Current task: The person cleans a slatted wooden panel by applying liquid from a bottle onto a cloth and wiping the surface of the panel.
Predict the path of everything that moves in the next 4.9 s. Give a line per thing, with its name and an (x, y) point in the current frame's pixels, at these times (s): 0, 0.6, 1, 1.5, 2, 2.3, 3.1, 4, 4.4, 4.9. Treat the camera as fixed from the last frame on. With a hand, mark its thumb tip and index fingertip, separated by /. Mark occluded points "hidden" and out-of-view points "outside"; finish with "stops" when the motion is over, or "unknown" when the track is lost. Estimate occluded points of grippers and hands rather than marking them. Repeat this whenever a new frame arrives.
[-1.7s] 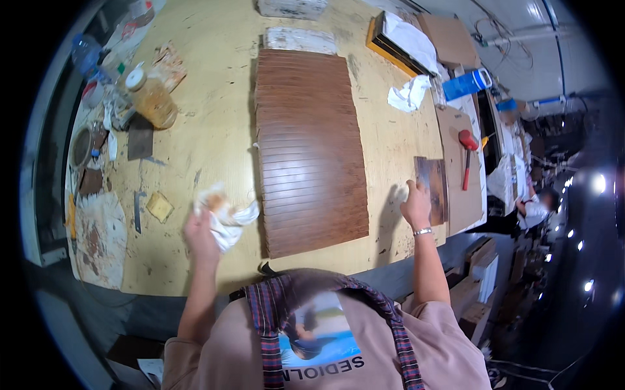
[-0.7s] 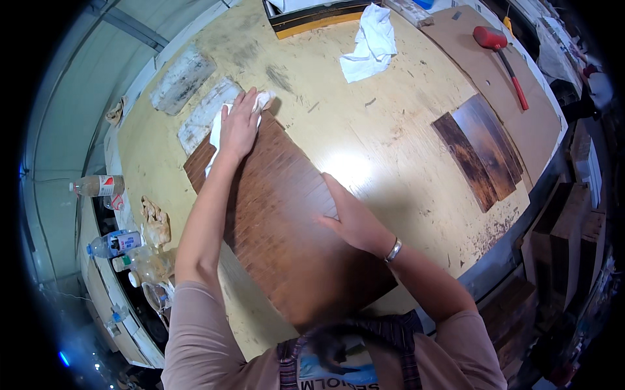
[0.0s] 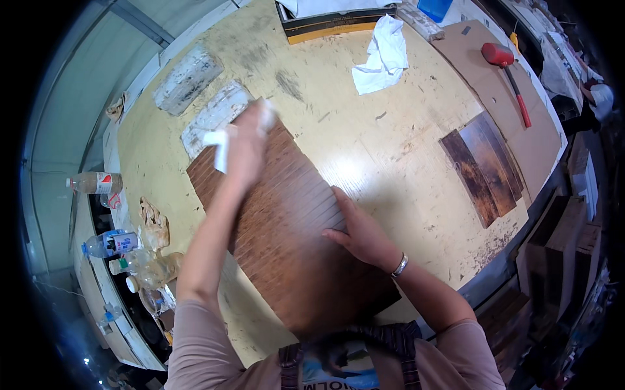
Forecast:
stained white cloth: (232, 138) (276, 192) (279, 269) (224, 267) (277, 317) (282, 344) (300, 349) (300, 289) (302, 338) (235, 314)
left hand: (256, 137)/(258, 122) (276, 190)/(290, 173) (305, 266)/(308, 250) (201, 272)/(212, 249) (268, 317)/(268, 309) (266, 338)/(264, 331) (237, 345)/(243, 343) (308, 317)/(301, 311) (263, 347)/(268, 343) (240, 316)/(232, 299)
right hand: (323, 234)/(334, 187) (328, 230)/(339, 186) (329, 228)/(341, 183) (264, 289)/(260, 259) (262, 307)/(257, 306) (272, 342)/(266, 327) (346, 343)/(322, 339) (330, 279)/(326, 279) (298, 327)/(292, 318) (211, 304)/(213, 303)

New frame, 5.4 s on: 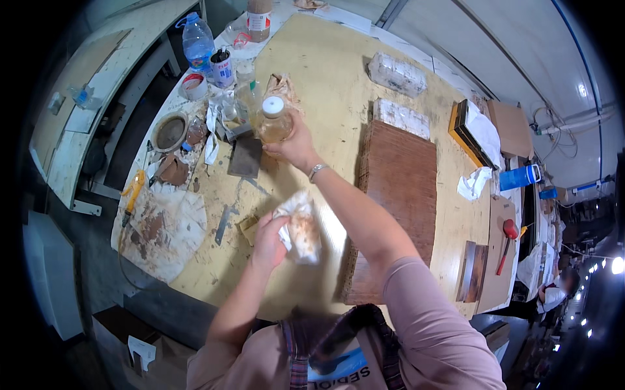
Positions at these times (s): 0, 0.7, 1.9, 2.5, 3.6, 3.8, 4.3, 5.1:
stained white cloth: (300, 227) (310, 219) (313, 194) (374, 149) (394, 130) (373, 125) (359, 115) (362, 126)
white-capped bottle of yellowish liquid: (274, 124) (357, 174) (280, 129) stops
left hand: (286, 219)/(293, 203) (294, 207)/(298, 179) (310, 181)/(316, 157) (399, 164)/(399, 157) (411, 157)/(418, 148) (397, 136)/(401, 127) (380, 132)/(387, 122) (375, 141)/(386, 132)
right hand: (265, 149)/(280, 112) (356, 177)/(345, 160) (360, 158)/(374, 132) (410, 180)/(425, 167) (413, 180)/(426, 170) (416, 181)/(426, 171) (399, 143)/(409, 131) (400, 143)/(409, 132)

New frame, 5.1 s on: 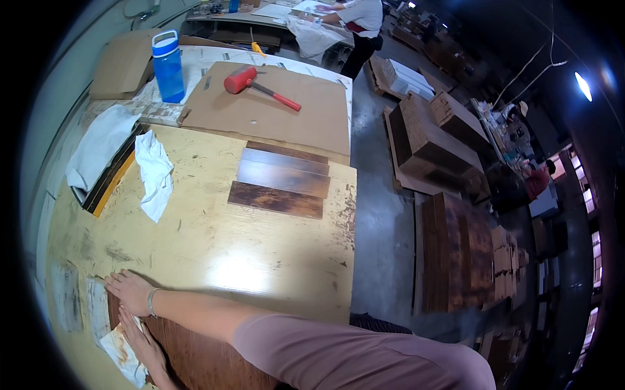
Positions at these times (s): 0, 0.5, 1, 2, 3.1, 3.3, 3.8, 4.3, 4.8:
stained white cloth: (124, 351) (123, 366) (144, 369) (197, 350) (205, 339) (222, 349) (209, 338) (213, 356) (259, 389)
left hand: (131, 327)/(117, 311) (127, 353)/(111, 340) (160, 362)/(144, 347) (224, 353)/(213, 331) (237, 332)/(220, 311) (264, 352)/(252, 330) (251, 341)/(241, 318) (253, 351)/(239, 334) (279, 376)/(261, 367)
right hand: (122, 306)/(108, 285) (128, 291)/(114, 274) (127, 283)/(114, 267) (124, 287)/(109, 263) (300, 340)/(267, 311) (295, 343)/(264, 308) (279, 334)/(255, 311) (279, 331)/(254, 310) (298, 347)/(255, 309)

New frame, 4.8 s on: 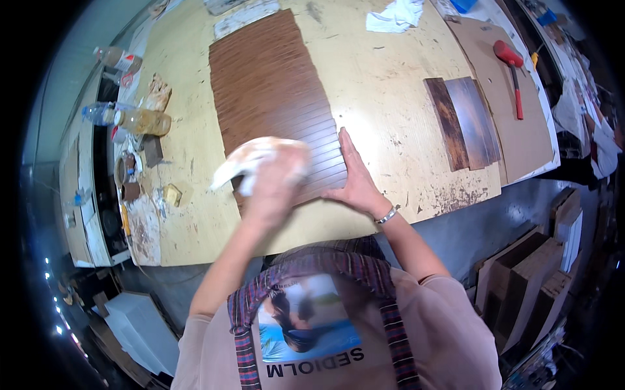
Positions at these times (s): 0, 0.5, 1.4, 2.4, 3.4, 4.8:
stained white cloth: (258, 162) (224, 178) (246, 156) (241, 170) (231, 186) (236, 181)
left hand: (280, 178)/(286, 155) (239, 191)/(249, 182) (292, 168)/(287, 150) (299, 159)/(288, 138) (274, 203)/(273, 178) (250, 206)/(261, 187)
right hand: (321, 187)/(345, 131) (338, 165)/(348, 128) (343, 185)/(323, 127) (345, 153)/(321, 118) (339, 187)/(317, 143) (298, 205)/(283, 152)

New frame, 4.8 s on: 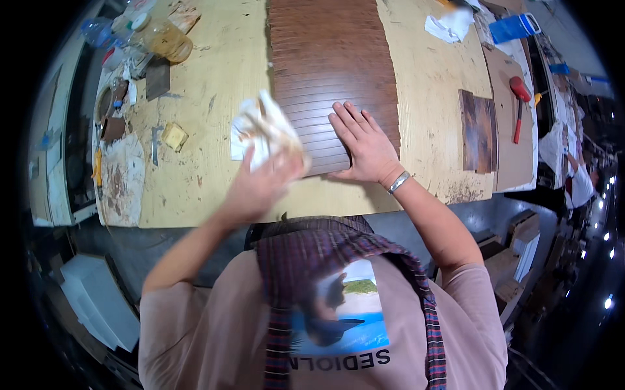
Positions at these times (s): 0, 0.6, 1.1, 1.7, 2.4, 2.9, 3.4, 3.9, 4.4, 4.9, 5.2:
stained white cloth: (266, 135) (258, 135) (276, 135) (284, 145) (284, 145) (284, 145) (284, 145) (284, 145) (277, 103) (300, 79) (303, 74)
left hand: (277, 166)/(296, 146) (280, 177)/(298, 156) (295, 176)/(322, 159) (266, 76)/(264, 58) (255, 36)/(257, 34) (248, 26)/(248, 27) (272, 16)/(270, 17) (210, 67)/(200, 67) (274, 111)/(283, 102) (317, 98)/(322, 66) (316, 97)/(323, 66)

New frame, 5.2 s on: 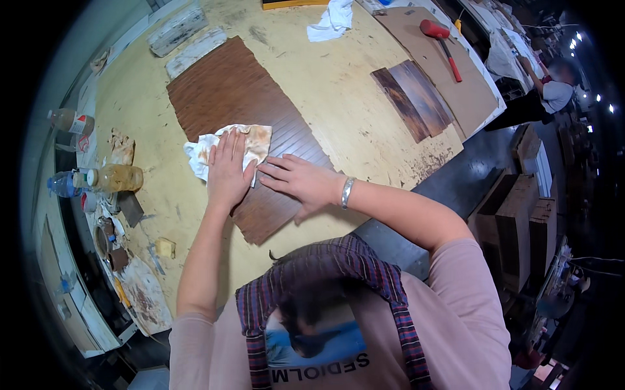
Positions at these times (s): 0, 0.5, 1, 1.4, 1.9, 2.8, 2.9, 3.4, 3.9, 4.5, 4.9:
stained white cloth: (230, 151) (258, 198) (281, 179) (289, 183) (232, 237) (245, 186) (239, 181) (248, 181) (250, 198) (190, 235) (181, 206)
left hand: (251, 162)/(242, 135) (266, 202)/(279, 186) (300, 202)/(309, 177) (301, 210)/(317, 185) (246, 251)/(248, 234) (232, 174)/(241, 160) (214, 172)/(230, 156) (221, 192)/(212, 182) (204, 206)/(210, 206) (138, 228)/(144, 223) (145, 244)/(134, 237)
right hand: (299, 219)/(262, 177) (324, 204)/(328, 146) (309, 199)/(315, 148) (309, 197)/(315, 149) (313, 200)/(317, 149) (291, 175)/(287, 128) (269, 177)/(261, 126) (249, 145)/(243, 148) (238, 174)/(231, 169) (186, 204)/(190, 204) (166, 171)/(160, 188)

